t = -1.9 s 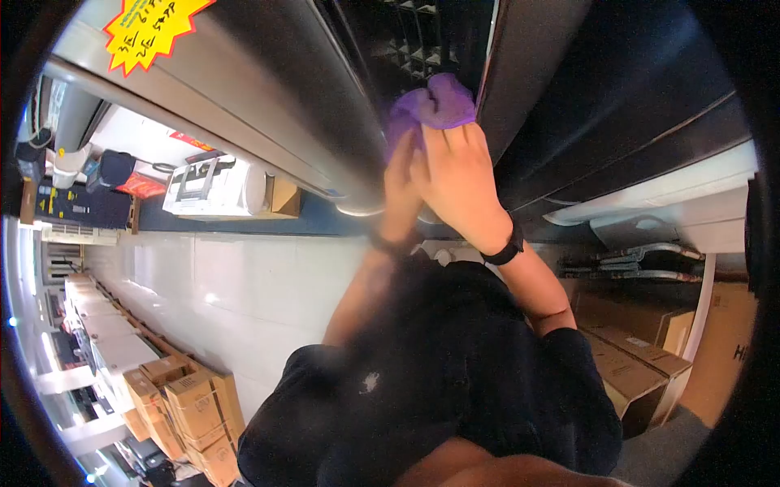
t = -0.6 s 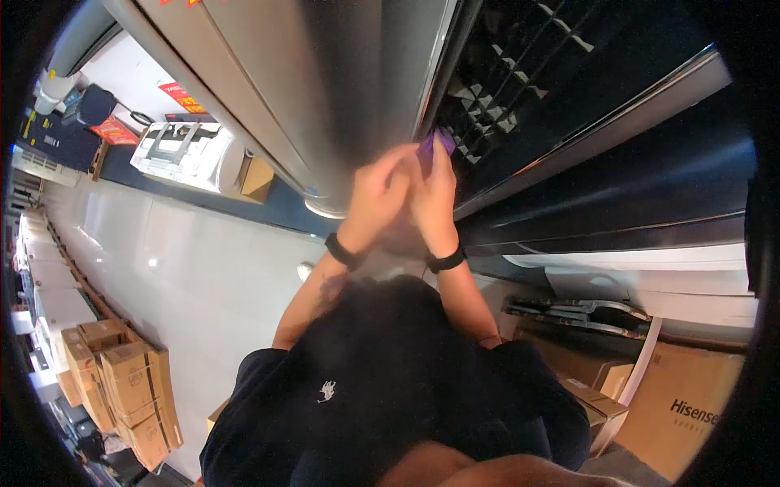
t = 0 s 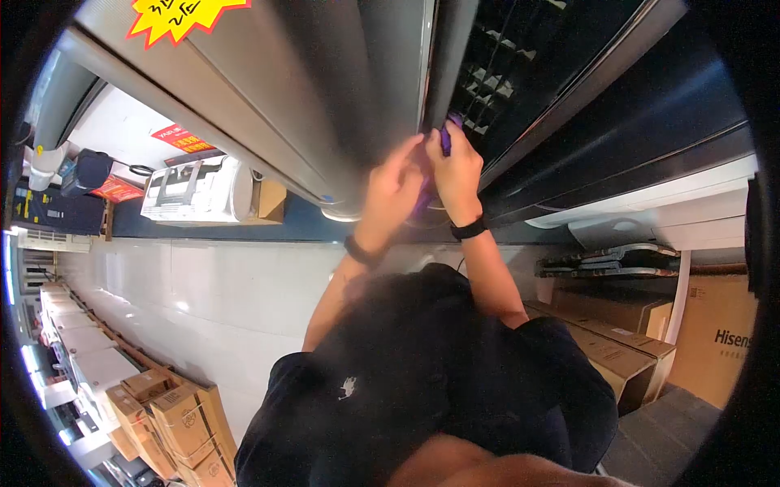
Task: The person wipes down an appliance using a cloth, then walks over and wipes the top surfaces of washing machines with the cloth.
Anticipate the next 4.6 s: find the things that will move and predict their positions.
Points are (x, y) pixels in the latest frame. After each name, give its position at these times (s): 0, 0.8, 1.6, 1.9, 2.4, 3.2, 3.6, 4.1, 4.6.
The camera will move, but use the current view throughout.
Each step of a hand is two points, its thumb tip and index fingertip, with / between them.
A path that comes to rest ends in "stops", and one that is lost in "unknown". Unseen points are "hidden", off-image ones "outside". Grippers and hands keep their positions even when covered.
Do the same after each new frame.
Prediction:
purple cloth: (446, 138) (492, 128) (500, 168) (525, 198) (502, 189) (282, 199) (285, 190) (300, 159) (293, 161)
dark gray air conditioner sliding panel: (448, 61) (485, 65) (477, 49) (497, 70) (509, 65) stops
ribbed champagne air conditioner sliding panel: (189, 103) (189, 103) (189, 103) (189, 103) (189, 103) (189, 103) (189, 103) (166, 60) (159, 28)
left hand: (413, 169)/(419, 136) (476, 189)/(480, 156) (457, 150)/(425, 109) (484, 176)/(470, 135) (464, 179)/(464, 143) (255, 142)/(223, 122) (273, 140)/(233, 121) (280, 138)/(234, 128) (284, 132)/(226, 127)
right hand: (433, 134)/(444, 121) (455, 167)/(472, 132) (511, 175)/(532, 152) (541, 202)/(559, 184) (521, 191)/(537, 171) (303, 177)/(310, 140) (297, 162)/(295, 126) (298, 148)/(296, 118) (296, 137)/(295, 106)

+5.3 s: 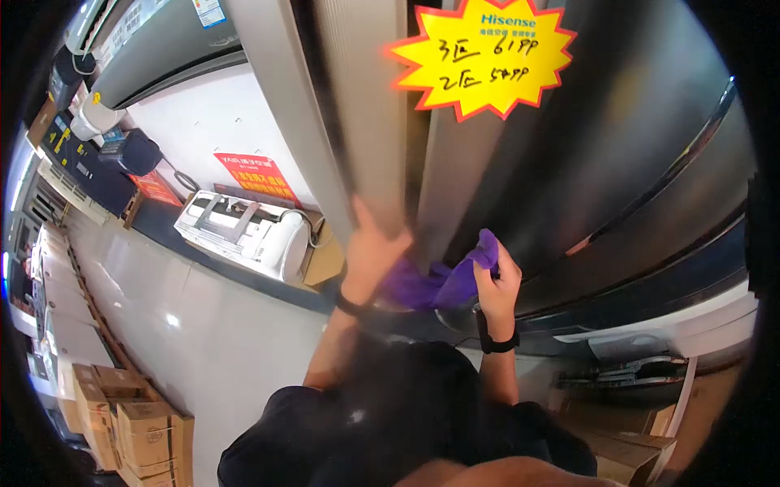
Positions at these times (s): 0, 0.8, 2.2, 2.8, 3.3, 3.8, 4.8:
purple cloth: (445, 280) (409, 252) (418, 276) (410, 274) (391, 246) (389, 262) (374, 278)
ribbed champagne air conditioner sliding panel: (372, 110) (379, 132) hidden hidden hidden hidden hidden
left hand: (404, 228)/(347, 193) (398, 215)/(362, 201) (400, 244)/(385, 208) (379, 235)/(368, 207) (382, 240)/(373, 213) (379, 239)/(368, 214) (375, 248)/(370, 220)
right hand: (477, 257)/(485, 232) (404, 246)/(421, 204) (415, 264)/(421, 234) (418, 252)/(431, 218) (381, 219)/(392, 186) (386, 226)/(392, 191) (382, 248)/(383, 219)

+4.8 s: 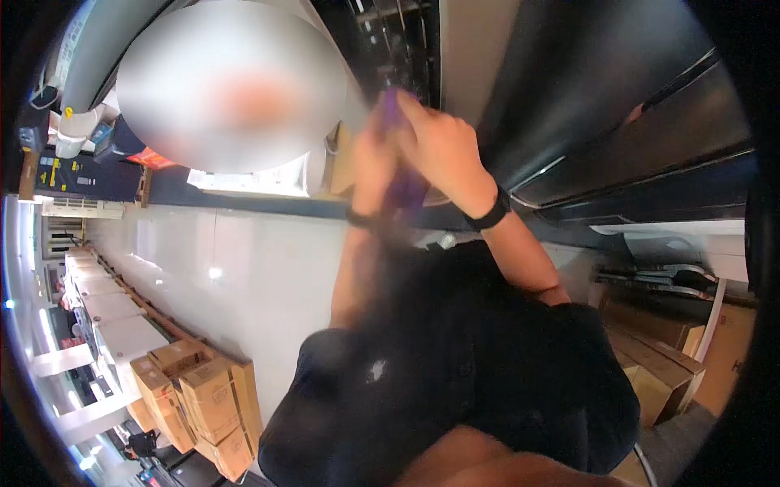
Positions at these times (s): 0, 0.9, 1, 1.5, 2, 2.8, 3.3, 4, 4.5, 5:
purple cloth: (402, 164) (408, 179) (408, 160) (402, 144) (415, 80) (394, 65) (391, 60) (397, 65) (415, 135) (419, 162)
left hand: (397, 133)/(385, 105) (405, 127)/(396, 111) (406, 128)/(392, 100) (406, 129)/(394, 104) (411, 124)/(384, 95) (401, 124)/(376, 96) (402, 128)/(387, 103) (397, 119)/(383, 95) (395, 136)/(375, 97) (402, 142)/(386, 111)
right hand: (405, 127)/(400, 95) (396, 125)/(383, 85) (411, 127)/(399, 84) (399, 122)/(391, 78) (410, 98)/(424, 63) (388, 97)/(391, 24) (397, 97)/(368, 53) (390, 115)/(374, 56) (412, 155)/(421, 106) (429, 138)/(428, 114)

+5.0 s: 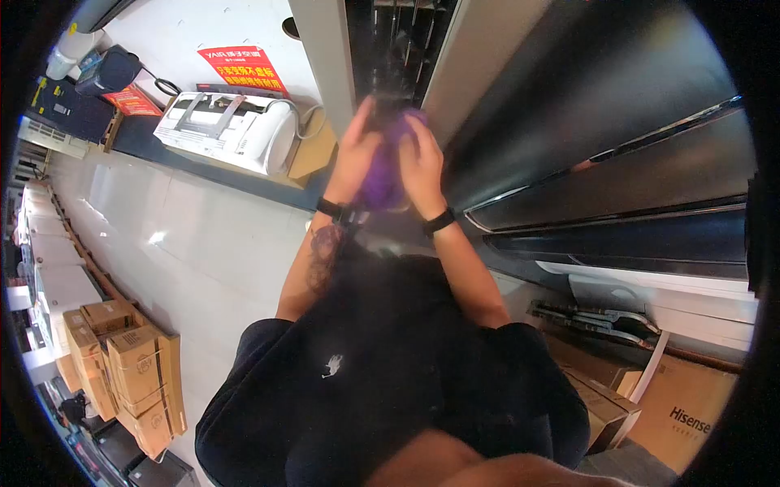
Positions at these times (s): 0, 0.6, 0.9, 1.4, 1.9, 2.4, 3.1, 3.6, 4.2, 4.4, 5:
purple cloth: (388, 158) (395, 154) (387, 149) (377, 149) (376, 159) (380, 162) (377, 152) (387, 132) (381, 154) (377, 160) (374, 158)
left hand: (376, 136)/(369, 102) (374, 142)/(363, 114) (376, 114)/(369, 100) (375, 115)/(372, 104) (373, 118)/(371, 105) (376, 117)/(372, 107) (376, 116)/(370, 106) (371, 115)/(367, 105) stops
right hand: (404, 138)/(410, 114) (412, 122)/(417, 110) (408, 129)/(409, 114) (388, 127)/(396, 97) (374, 120)/(395, 94) (378, 116)/(396, 102) (377, 136)/(393, 113) (402, 113)/(418, 80) (385, 115)/(404, 85) (383, 116)/(399, 96) (380, 116)/(400, 103)

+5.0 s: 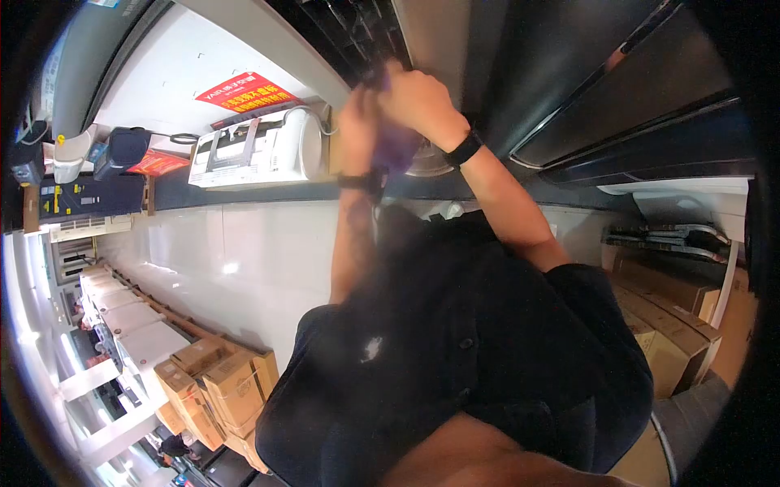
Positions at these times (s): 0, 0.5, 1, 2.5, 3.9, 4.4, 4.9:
purple cloth: (392, 134) (390, 139) (401, 126) (374, 85) (390, 112) (411, 171) (424, 174)
left hand: (368, 94)/(359, 85) (369, 96)/(362, 87) (367, 119)/(363, 111) (379, 152)/(375, 142) (407, 154)/(404, 148) (407, 150)/(402, 139) (413, 162)/(412, 156)
right hand: (377, 93)/(393, 73) (373, 101)/(390, 74) (407, 101)/(407, 73) (370, 112)/(362, 79) (389, 126)/(381, 99) (388, 120)/(389, 100) (379, 123)/(384, 102)

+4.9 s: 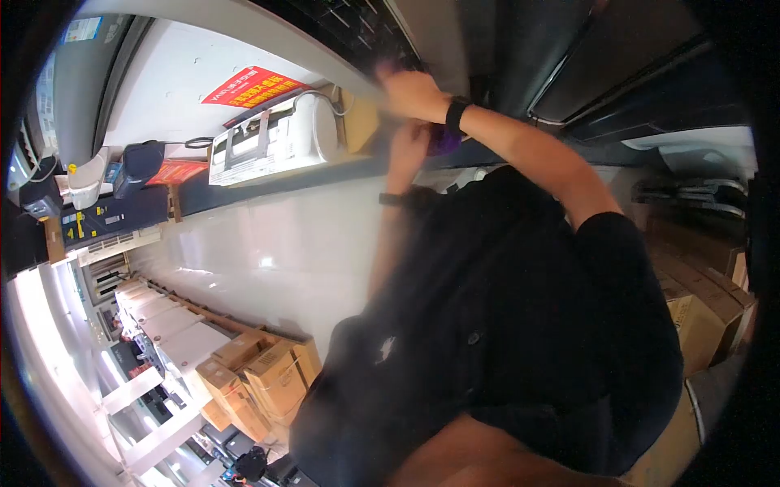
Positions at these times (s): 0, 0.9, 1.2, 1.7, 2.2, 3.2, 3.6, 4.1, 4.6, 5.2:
purple cloth: (439, 138) (398, 117) (425, 128) (399, 104) (393, 95) (421, 126) (430, 136) (401, 88) (408, 103) (439, 106)
left hand: (426, 126)/(424, 121) (421, 135)/(422, 129) (415, 133)/(415, 129) (413, 127)/(413, 122) (420, 127)/(422, 121) (426, 137)/(427, 134) (429, 135)/(431, 133) (434, 133)/(438, 132) (428, 135)/(430, 133) (418, 142)/(408, 127)
right hand: (384, 92)/(386, 71) (403, 92)/(389, 72) (415, 100)/(402, 77) (385, 90)/(375, 45) (386, 84)/(381, 45) (395, 94)/(398, 61) (398, 96)/(396, 64) (404, 106)/(400, 70) (409, 116)/(397, 90) (452, 67)/(412, 50)

